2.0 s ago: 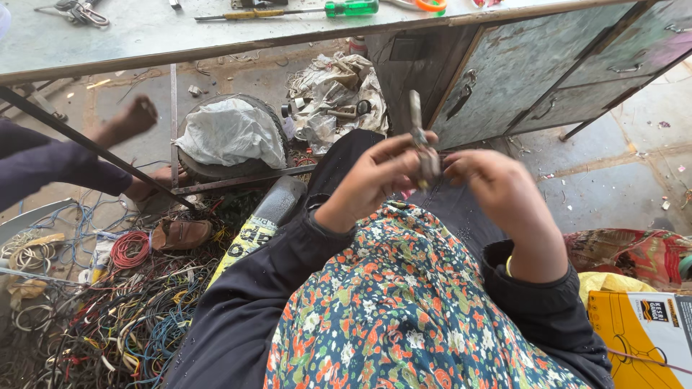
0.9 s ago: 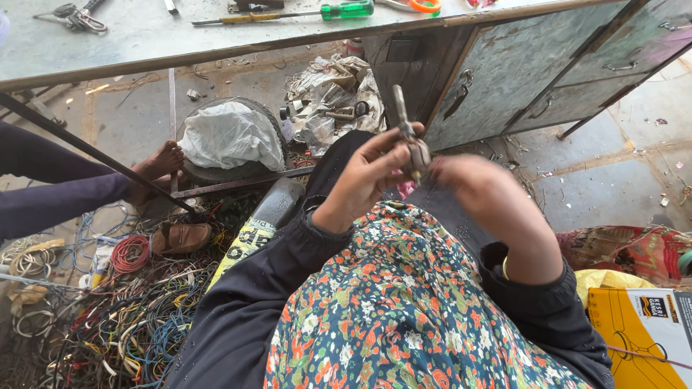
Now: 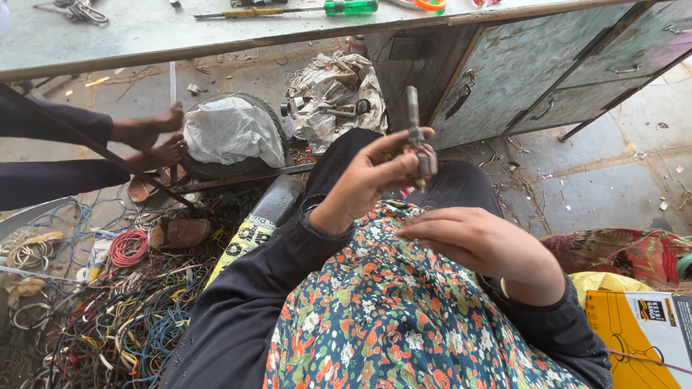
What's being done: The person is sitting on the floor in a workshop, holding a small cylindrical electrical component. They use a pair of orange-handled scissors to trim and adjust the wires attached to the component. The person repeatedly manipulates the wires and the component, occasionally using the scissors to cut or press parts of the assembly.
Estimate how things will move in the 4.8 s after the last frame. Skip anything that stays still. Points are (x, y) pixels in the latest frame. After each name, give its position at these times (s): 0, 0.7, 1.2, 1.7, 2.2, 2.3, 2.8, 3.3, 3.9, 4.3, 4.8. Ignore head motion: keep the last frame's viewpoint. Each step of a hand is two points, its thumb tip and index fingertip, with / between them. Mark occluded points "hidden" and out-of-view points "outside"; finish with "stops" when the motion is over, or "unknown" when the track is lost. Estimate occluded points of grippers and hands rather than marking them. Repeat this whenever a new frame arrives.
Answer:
small motor armature with metal shaft: (419, 149) (425, 168) (422, 169) (410, 161) (404, 153) (419, 165) (413, 153) (418, 176) (421, 175) (425, 179) (408, 152)
left hand: (409, 161)/(426, 135) (417, 192)/(435, 155) (418, 190)/(433, 155) (396, 171)/(418, 144) (389, 159)/(411, 134) (407, 178)/(429, 149) (401, 162)/(418, 137) (422, 191)/(435, 150) (431, 189)/(440, 164) (423, 175)/(445, 154) (411, 167)/(411, 120)
right hand: (428, 250)/(410, 232) (460, 168)/(450, 148) (463, 166)/(450, 149) (450, 183)/(439, 168) (437, 207)/(425, 191) (464, 170)/(458, 151) (457, 214)/(469, 209) (434, 189)/(448, 198) (485, 161)/(486, 158) (527, 130)/(524, 128) (437, 176)/(458, 139)

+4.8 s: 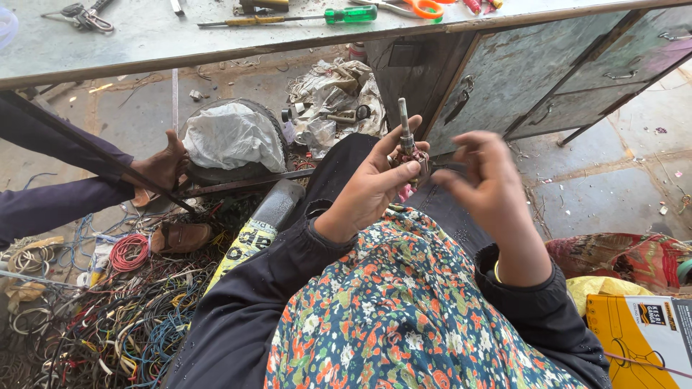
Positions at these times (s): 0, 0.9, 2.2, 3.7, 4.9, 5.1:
small motor armature with metal shaft: (410, 155) (423, 163) (393, 130) (435, 168) (429, 173) (421, 172)
left hand: (413, 169)/(413, 122) (425, 177)/(438, 152) (390, 151)/(396, 117) (429, 191)/(441, 157) (419, 199)/(438, 154) (401, 179)/(437, 153)
right hand: (438, 178)/(460, 142) (454, 153)/(458, 167) (499, 148)/(486, 160) (479, 172)/(472, 174) (486, 163)/(503, 162) (488, 147)/(501, 150)

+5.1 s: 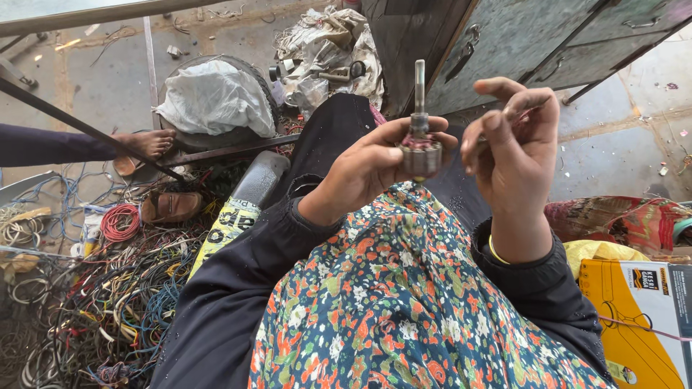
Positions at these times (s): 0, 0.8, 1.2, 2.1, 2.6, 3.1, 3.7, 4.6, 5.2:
small motor armature with metal shaft: (421, 143) (392, 133) (391, 136) (388, 141) (398, 147) (407, 128) (433, 120) (458, 130) (454, 146)
bundle of thin copper wire: (517, 128) (448, 154) (428, 148) (440, 131) (437, 128) (470, 121) (540, 134) (554, 160) hidden
left hand: (399, 151)/(439, 121) (374, 164)/(399, 106) (375, 171)/(393, 115) (374, 171)/(389, 111) (384, 173)/(410, 116) (391, 145)/(398, 85) (434, 141)/(425, 81) (451, 160)/(467, 103) (443, 182)/(456, 121)
right hand: (496, 114)/(511, 118) (409, 146)/(412, 129) (401, 144)/(408, 133) (405, 132)/(407, 124) (408, 151)/(409, 120) (440, 121)/(441, 114) (518, 124)/(514, 118) (499, 149)/(512, 129) (465, 166)/(469, 155)

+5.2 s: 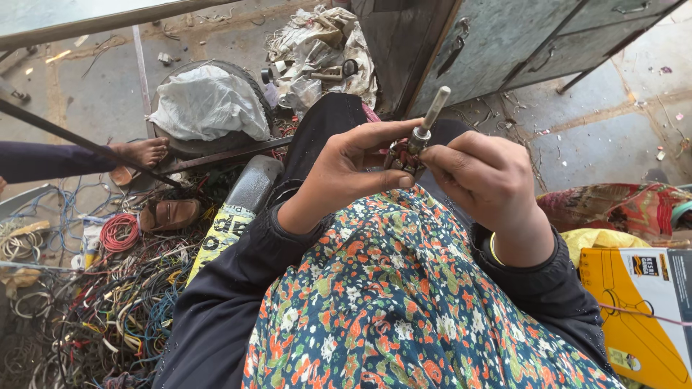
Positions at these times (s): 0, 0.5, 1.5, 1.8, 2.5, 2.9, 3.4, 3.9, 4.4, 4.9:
small motor armature with metal shaft: (414, 147) (384, 138) (308, 126) (348, 136) (354, 138) (365, 144) (371, 147) (376, 159) (363, 139) (374, 156)
bundle of thin copper wire: hidden hidden hidden hidden (419, 150) (403, 166) (410, 169) (423, 167) (422, 135) (425, 136)
left hand: (405, 183)/(416, 121) (381, 178)/(383, 113) (288, 142)/(304, 98) (351, 167)/(344, 114) (352, 165)/(348, 110) (364, 176)/(362, 121) (365, 179)/(366, 122) (361, 179)/(376, 132) (340, 146)/(359, 115) (360, 179)/(379, 136)
right hand: (428, 166)/(429, 155) (413, 156)/(414, 151) (392, 112)/(397, 111) (447, 72)/(440, 76) (380, 140)/(379, 124) (380, 155)/(381, 145) (388, 160)/(390, 151) (396, 164)/(398, 158) (391, 140)/(387, 132) (401, 156)/(398, 151)

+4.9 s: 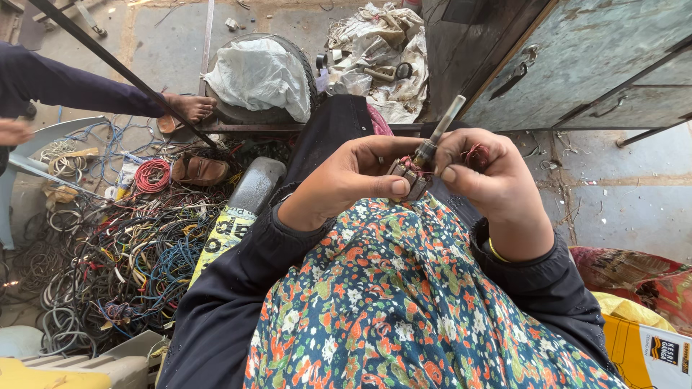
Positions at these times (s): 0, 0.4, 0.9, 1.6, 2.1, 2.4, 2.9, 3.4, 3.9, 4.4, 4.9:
small motor armature with metal shaft: (418, 166) (412, 150) (405, 137) (415, 147) (408, 136) (401, 126) (414, 155) (387, 139) (396, 132) (402, 137) (413, 138)
bundle of thin copper wire: (476, 158) (466, 166) (476, 156) (462, 185) (454, 180) (466, 179) (496, 169) (468, 155) hidden hidden hidden
left hand: (402, 186)/(428, 147) (408, 190)/(417, 123) (410, 175)/(406, 110) (406, 171)/(418, 126) (397, 153)/(407, 115) (379, 125)/(408, 115) (388, 152)/(433, 143) (380, 147)/(401, 115) (384, 131)/(401, 120) (404, 151)/(403, 117) (399, 161)/(413, 124)
right hand: (446, 172)/(444, 167) (438, 175)/(437, 168) (437, 152)/(437, 139) (427, 186)/(427, 173) (418, 177)/(424, 164) (435, 177)/(435, 167) (452, 168)/(470, 162) (433, 154)/(439, 128) (426, 194)/(426, 181) (488, 136)/(472, 144) (448, 121)/(450, 118)

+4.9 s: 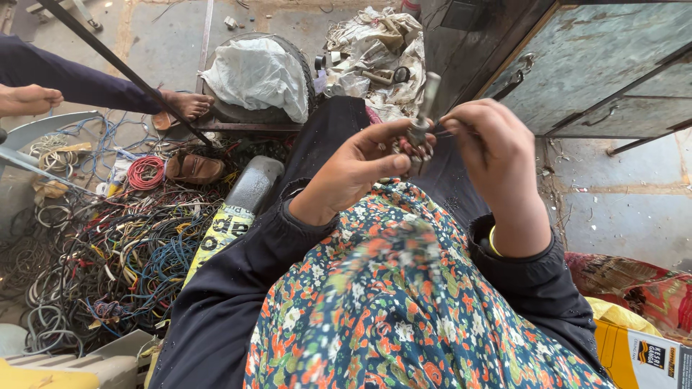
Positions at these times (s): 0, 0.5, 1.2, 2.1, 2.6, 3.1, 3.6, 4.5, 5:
small motor armature with metal shaft: (416, 137) (383, 112) (345, 94) (401, 147) (384, 141) (418, 150) (419, 107) (536, 138) (548, 161)
bundle of thin copper wire: hidden hidden hidden (495, 163) (513, 174) (547, 163) (569, 206) (598, 264) (648, 285)
left hand: (403, 161)/(416, 124) (392, 141)/(383, 93) (354, 119)/(337, 76) (390, 180)/(404, 129) (362, 159)/(395, 116) (417, 180)/(427, 133) (418, 143)/(418, 90) (514, 133)/(558, 120) (540, 162)/(559, 153)
right hand: (452, 121)/(455, 118) (452, 175)/(434, 182) (420, 188)/(406, 174) (456, 135)/(455, 127) (467, 159)/(472, 155) (585, 146)/(588, 123) (475, 181)/(471, 177) (553, 246)/(562, 238) outside/(682, 286)

